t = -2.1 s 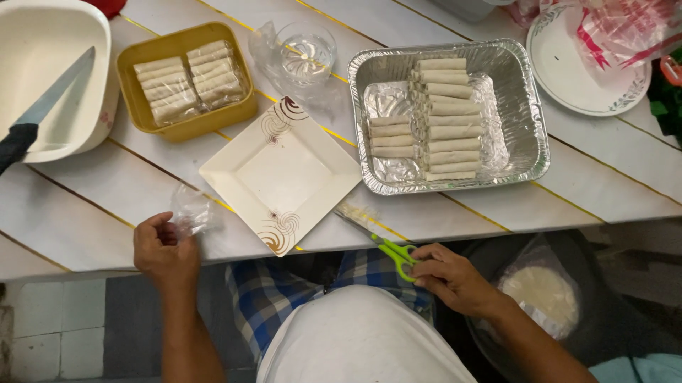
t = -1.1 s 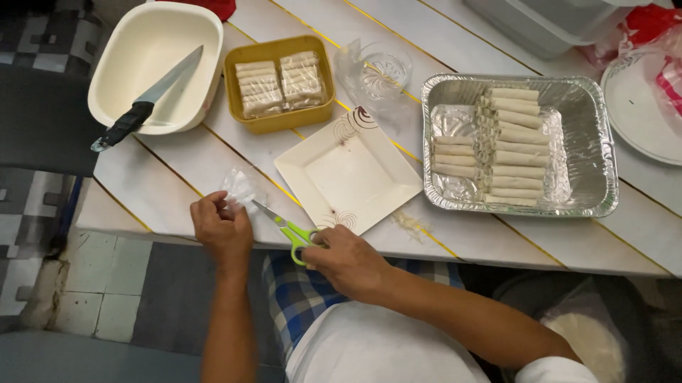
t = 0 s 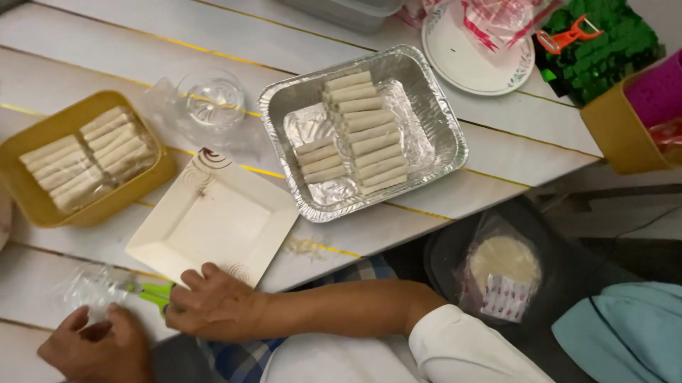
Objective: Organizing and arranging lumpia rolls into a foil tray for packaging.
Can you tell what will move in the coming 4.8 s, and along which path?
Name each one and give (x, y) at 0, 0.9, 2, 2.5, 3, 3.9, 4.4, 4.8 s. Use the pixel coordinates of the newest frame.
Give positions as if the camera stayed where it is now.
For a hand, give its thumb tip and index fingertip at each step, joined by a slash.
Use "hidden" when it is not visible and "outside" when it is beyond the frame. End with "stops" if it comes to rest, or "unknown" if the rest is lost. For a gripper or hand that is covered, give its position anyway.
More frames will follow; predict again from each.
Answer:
lumpia roll: (325, 174) (325, 174) (325, 174) (325, 174) (325, 174) (325, 174) (339, 176) (338, 183)
left hand: (113, 313)/(86, 313) (133, 288)/(93, 281) (309, 157)/(313, 148) (300, 144)/(314, 141) (325, 156)/(339, 151) (332, 172)/(348, 162) (337, 171)/(349, 163) (329, 171)/(343, 161)
right hand: (175, 307)/(177, 310) (301, 302)/(297, 298) (392, 228)/(392, 215) stops

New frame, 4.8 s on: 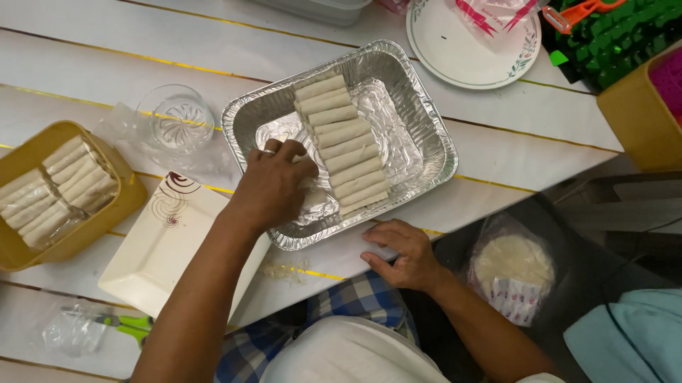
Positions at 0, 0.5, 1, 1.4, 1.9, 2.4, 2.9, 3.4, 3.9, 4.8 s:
lumpia roll: hidden (306, 175) (273, 189) (274, 242) (252, 270) (244, 289) (244, 289) (238, 303) (238, 307) (196, 302)
lumpia roll: (314, 198) (309, 203) (309, 203) (309, 203) (309, 203) (309, 203) (309, 203) (309, 203) (309, 203) (293, 208)
left hand: (296, 193)/(312, 179) (299, 193)/(306, 164) (283, 193)/(257, 168) (266, 226)/(248, 212) (247, 256)/(244, 247) (247, 282)/(243, 272) (258, 291)/(248, 281) (252, 302)/(242, 292) (255, 302)/(238, 294) (209, 299)/(195, 289)
right hand: (362, 253)/(360, 238) (360, 253)/(359, 239) (355, 263)/(356, 243) (293, 285)/(295, 245) (273, 291)/(267, 270) (266, 302)/(260, 286) (271, 297)/(263, 271) (252, 306)/(245, 282) (246, 313)/(243, 278) (306, 199)/(313, 208)

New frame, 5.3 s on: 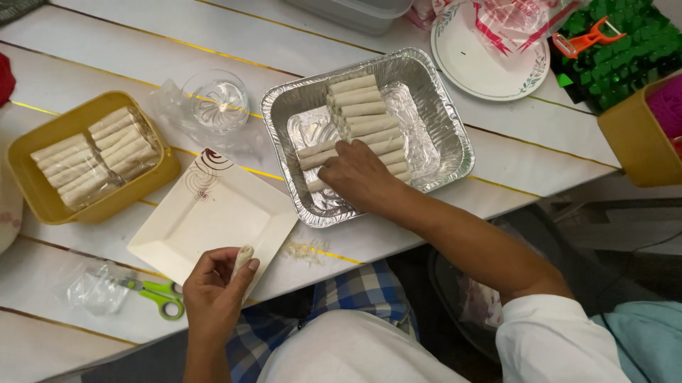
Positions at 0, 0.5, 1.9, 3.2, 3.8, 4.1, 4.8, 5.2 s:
lumpia roll: (242, 262) (244, 263) (224, 261) (217, 290) (220, 288) (237, 239) (330, 142) (332, 140)
lumpia roll: (318, 185) (314, 174) (325, 170) stops
left hand: (254, 261)/(241, 254) (255, 263)/(243, 256) (231, 261)/(226, 254) (234, 286)/(215, 277) (229, 287)/(219, 279) (252, 241)/(236, 227) (328, 150)/(326, 140) (328, 146)/(327, 138)
right hand: (340, 172)/(343, 182) (329, 172)/(327, 161) (366, 146)/(369, 129) (246, 300)/(238, 261) (241, 313)/(234, 275) (277, 322)/(270, 298) (363, 252)/(362, 242) (360, 251)/(359, 241)

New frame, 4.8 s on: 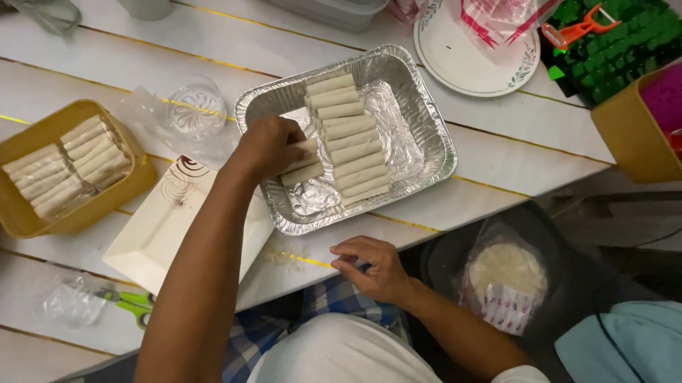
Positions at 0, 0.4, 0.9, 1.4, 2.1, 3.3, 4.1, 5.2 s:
green-handled scissors: (126, 301) (126, 301) (126, 301) (126, 301) (126, 301) (126, 301) (121, 307) (148, 334)
lumpia roll: (304, 147) (307, 144) (307, 148) (304, 149) (238, 273) (128, 382) (118, 375) (109, 360)
left hand: (302, 156)/(300, 145) (303, 151)/(302, 143) (297, 154)/(303, 146) (296, 159)/(299, 145) (245, 285)/(242, 265) (123, 373)/(134, 353) (122, 382)/(102, 367) (104, 362)/(74, 332)
right hand: (334, 263)/(333, 253) (331, 261)/(330, 252) (329, 262)/(328, 252) (329, 264)/(326, 255) (259, 290)/(255, 260) (126, 369)/(109, 344) (121, 332)/(125, 325) (151, 360)/(147, 349)

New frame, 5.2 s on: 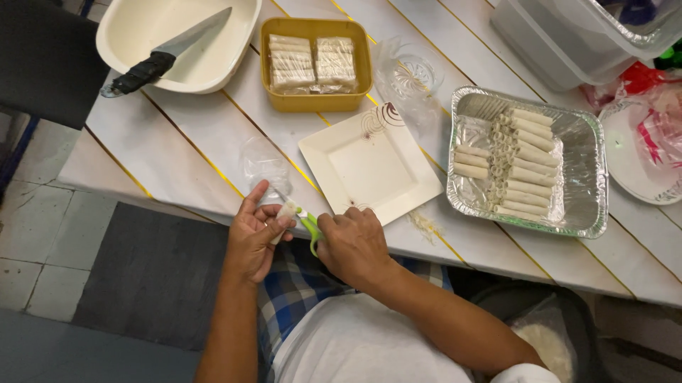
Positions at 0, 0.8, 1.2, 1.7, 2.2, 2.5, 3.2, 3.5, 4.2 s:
green-handled scissors: (306, 220) (310, 228) (326, 243) (376, 287) (383, 274) (382, 266) (407, 269) (416, 269) (422, 272)
lumpia roll: (282, 221) (282, 221) (282, 221) (297, 227) (329, 223) (342, 222) (391, 223) (403, 221) (411, 228)
left hand: (287, 219)/(264, 184) (287, 217)/(260, 183) (286, 218)/(263, 184) (308, 232)/(300, 212) (340, 228)/(331, 202) (352, 228)/(345, 207) (401, 228)/(398, 213) (415, 228)/(411, 211) (424, 235)/(420, 219)
right hand: (323, 239)/(325, 229) (328, 239)/(330, 236) (347, 258)/(347, 251) (386, 318)/(380, 301) (388, 306)/(384, 279) (390, 304)/(383, 269) (418, 300)/(411, 269) (427, 301)/(420, 271) (433, 305)/(426, 277)

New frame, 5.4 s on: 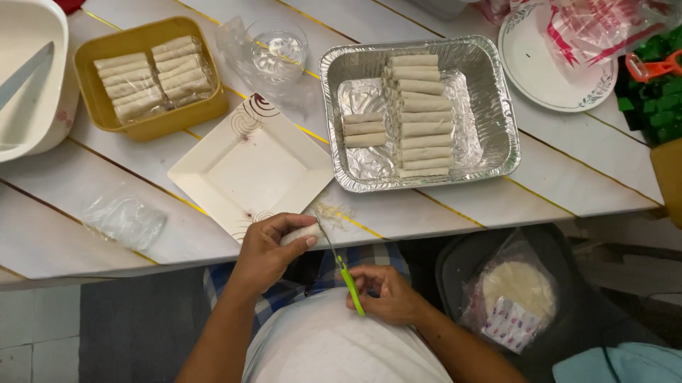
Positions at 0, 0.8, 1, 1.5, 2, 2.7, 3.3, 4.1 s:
green-handled scissors: (344, 271) (351, 265) (350, 266) (339, 270) (314, 274) (291, 261) (264, 237) (275, 215)
small clear plastic bag: (125, 219) (125, 219) (125, 219) (125, 219) (125, 219) (118, 228) (113, 245) (188, 206)
lumpia roll: (302, 235) (302, 232) (301, 231) (255, 244) (181, 235) (92, 251) (69, 259) (156, 205)
left hand: (314, 240)/(313, 223) (314, 235)/(314, 219) (313, 234)/(311, 217) (267, 249)/(260, 229) (183, 239)/(184, 224) (109, 251)/(91, 233) (89, 256)/(67, 247) (167, 206)/(159, 189)
right hand: (346, 301)/(339, 281) (351, 298)/(342, 278) (351, 299)/(341, 276) (339, 305)/(330, 279) (316, 307)/(307, 283) (289, 301)/(281, 266) (254, 280)/(251, 243) (259, 244)/(259, 229)

